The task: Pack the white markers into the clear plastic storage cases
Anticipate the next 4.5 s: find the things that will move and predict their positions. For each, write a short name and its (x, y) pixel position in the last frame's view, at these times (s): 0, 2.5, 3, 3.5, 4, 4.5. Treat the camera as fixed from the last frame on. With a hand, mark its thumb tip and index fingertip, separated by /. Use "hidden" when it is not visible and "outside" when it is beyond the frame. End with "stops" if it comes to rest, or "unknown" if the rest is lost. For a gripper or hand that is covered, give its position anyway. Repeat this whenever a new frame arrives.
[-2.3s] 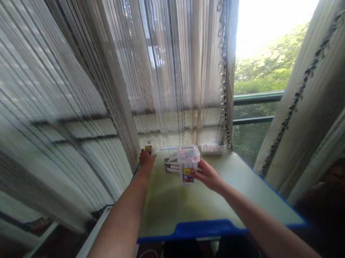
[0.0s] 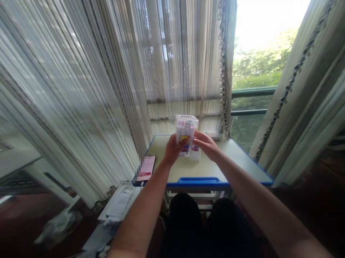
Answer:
clear plastic case full of markers: (185, 135) (157, 127) stops
clear plastic case with hinged lid: (196, 150) (199, 145) (200, 141) (203, 140) (198, 139) (197, 138)
white marker with red cap: hidden (215, 144) (215, 144) (216, 144) (213, 138) (216, 135)
left hand: (186, 140)/(182, 136) (198, 142)/(195, 144) (201, 144)/(198, 142) (203, 148)/(198, 139) (197, 144)/(194, 137) (195, 143)/(193, 136)
right hand: (192, 141)/(188, 132) (197, 144)/(199, 140) (201, 148)/(204, 135) (215, 147)/(213, 145) (219, 143)/(217, 143) (213, 139)/(213, 141)

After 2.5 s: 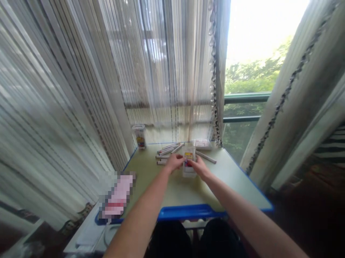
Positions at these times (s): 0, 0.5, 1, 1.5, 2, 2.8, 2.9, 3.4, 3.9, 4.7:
clear plastic case with hinged lid: (189, 161) (189, 158) (193, 156) (188, 155) (186, 153) (184, 153) (184, 153) (185, 155) (188, 154) (189, 154)
white marker with red cap: (206, 157) (206, 157) (208, 157) (205, 150) (208, 149) (203, 148) (202, 150) (205, 166) (203, 164) (199, 168)
left hand: (187, 158)/(185, 160) (191, 161)/(187, 157) (193, 165)/(188, 154) (186, 160)/(183, 151) (184, 158)/(181, 151) (182, 159)/(179, 151) (182, 159)/(179, 151) (182, 160)/(179, 149) (184, 160)/(182, 150) (186, 159)/(184, 151)
right hand: (187, 159)/(189, 153) (191, 167)/(195, 150) (207, 162)/(205, 158) (212, 158)/(210, 156) (205, 154)/(205, 155) (203, 156)/(201, 154) (201, 156)/(201, 155) (199, 164)/(200, 162) (194, 164)/(195, 162) (194, 168)/(192, 164)

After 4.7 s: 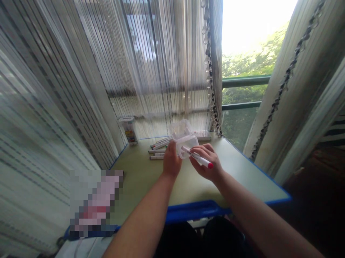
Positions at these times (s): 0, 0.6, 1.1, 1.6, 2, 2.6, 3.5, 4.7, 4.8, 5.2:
clear plastic case with hinged lid: (185, 143) (188, 144) (189, 142) (189, 142) (192, 142) (193, 141) (194, 141) (190, 148) stops
white marker with red cap: (198, 158) (206, 146) (201, 145) (194, 145) (199, 142) (198, 143) (200, 143) (198, 147) stops
left hand: (182, 150)/(179, 141) (187, 151)/(182, 140) (188, 151)/(183, 141) (186, 151)/(183, 139) (192, 153)/(186, 140) (192, 154)/(188, 141) (193, 156)/(190, 142) (191, 159)/(187, 142) stops
right hand: (192, 158)/(189, 153) (197, 145)/(199, 145) (194, 148)/(198, 143) (197, 145)/(197, 143) (206, 141)/(206, 141) (201, 142)/(206, 144) (205, 141)/(206, 141) (208, 140)/(205, 140) (206, 141)/(204, 142) (202, 146)/(202, 147)

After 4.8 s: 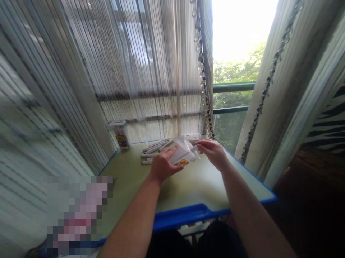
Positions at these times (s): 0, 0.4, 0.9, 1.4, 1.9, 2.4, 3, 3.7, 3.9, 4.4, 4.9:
clear plastic case with hinged lid: (182, 153) (182, 153) (182, 152) (186, 148) (188, 147) (193, 141) (193, 142) (185, 146) (184, 147) (184, 147) (185, 145)
white marker with red cap: (189, 151) (188, 152) (188, 148) (192, 143) (193, 146) (200, 141) (197, 142) (182, 148) (181, 150) (184, 151) (190, 147)
white marker with purple cap: hidden hidden hidden (158, 159) (159, 159) (161, 154) (165, 149) (154, 146) (156, 145) (164, 145) (178, 147)
left hand: (183, 164)/(178, 146) (183, 165)/(179, 147) (184, 155)/(175, 144) (161, 161)/(163, 158) (161, 160)/(163, 161) (164, 155)/(166, 153) (168, 152)/(172, 145) (165, 151)/(172, 146) (169, 152)/(176, 147) (178, 153)/(181, 152) (181, 156)/(189, 149)
right hand: (197, 145)/(195, 146) (193, 150)/(193, 150) (185, 158)/(180, 153) (188, 152)/(185, 147) (188, 152)/(186, 147) (194, 146)/(191, 142) (191, 148)/(192, 143) (185, 156)/(188, 143) (184, 157)/(187, 143) (184, 157)/(187, 143) (184, 155)/(185, 146)

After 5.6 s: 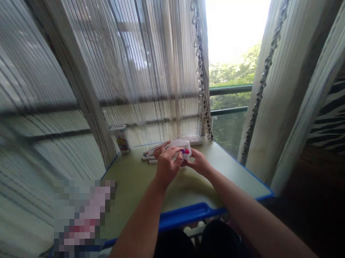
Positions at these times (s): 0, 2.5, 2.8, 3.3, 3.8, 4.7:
clear plastic case with hinged lid: (182, 150) (162, 148) (162, 147) (164, 148) (166, 151) (169, 149)
white marker with red cap: (187, 151) (166, 154) (166, 154) (167, 153) (169, 156) (173, 155)
white marker with purple cap: (183, 151) (162, 157) (162, 156) (163, 155) (165, 159) (169, 157)
white marker with dark cap: hidden (191, 143) (195, 136) (197, 137) (199, 139) (203, 148)
left hand: (180, 153)/(184, 150) (164, 154)/(157, 150) (165, 155)/(158, 151) (166, 155)/(159, 151) (168, 157)/(160, 152) (171, 155)/(165, 151)
right hand: (181, 162)/(181, 153) (200, 144)/(200, 146) (201, 144)/(200, 144) (202, 140)/(201, 146) (199, 144)/(196, 147) (195, 150)/(196, 148)

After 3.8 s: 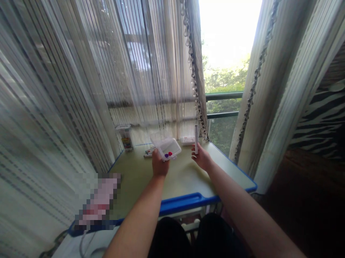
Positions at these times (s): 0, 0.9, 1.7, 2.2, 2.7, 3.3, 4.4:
clear plastic case with hinged lid: (167, 148) (170, 147) (173, 149) stops
white marker with red cap: (170, 153) (173, 152) (178, 154) (181, 155) (181, 154) stops
white marker with purple cap: (166, 156) (169, 154) (174, 155) (178, 156) (177, 156) (177, 157) (174, 155)
white marker with dark cap: (196, 139) (200, 147) (201, 146) (194, 152) (191, 150) (188, 151) (183, 151)
right hand: (196, 143)/(193, 146) (193, 148)/(194, 147) (192, 147)/(190, 146) (184, 152)/(187, 152) (185, 152)/(185, 150) (186, 154)/(184, 150) (184, 159)/(183, 151)

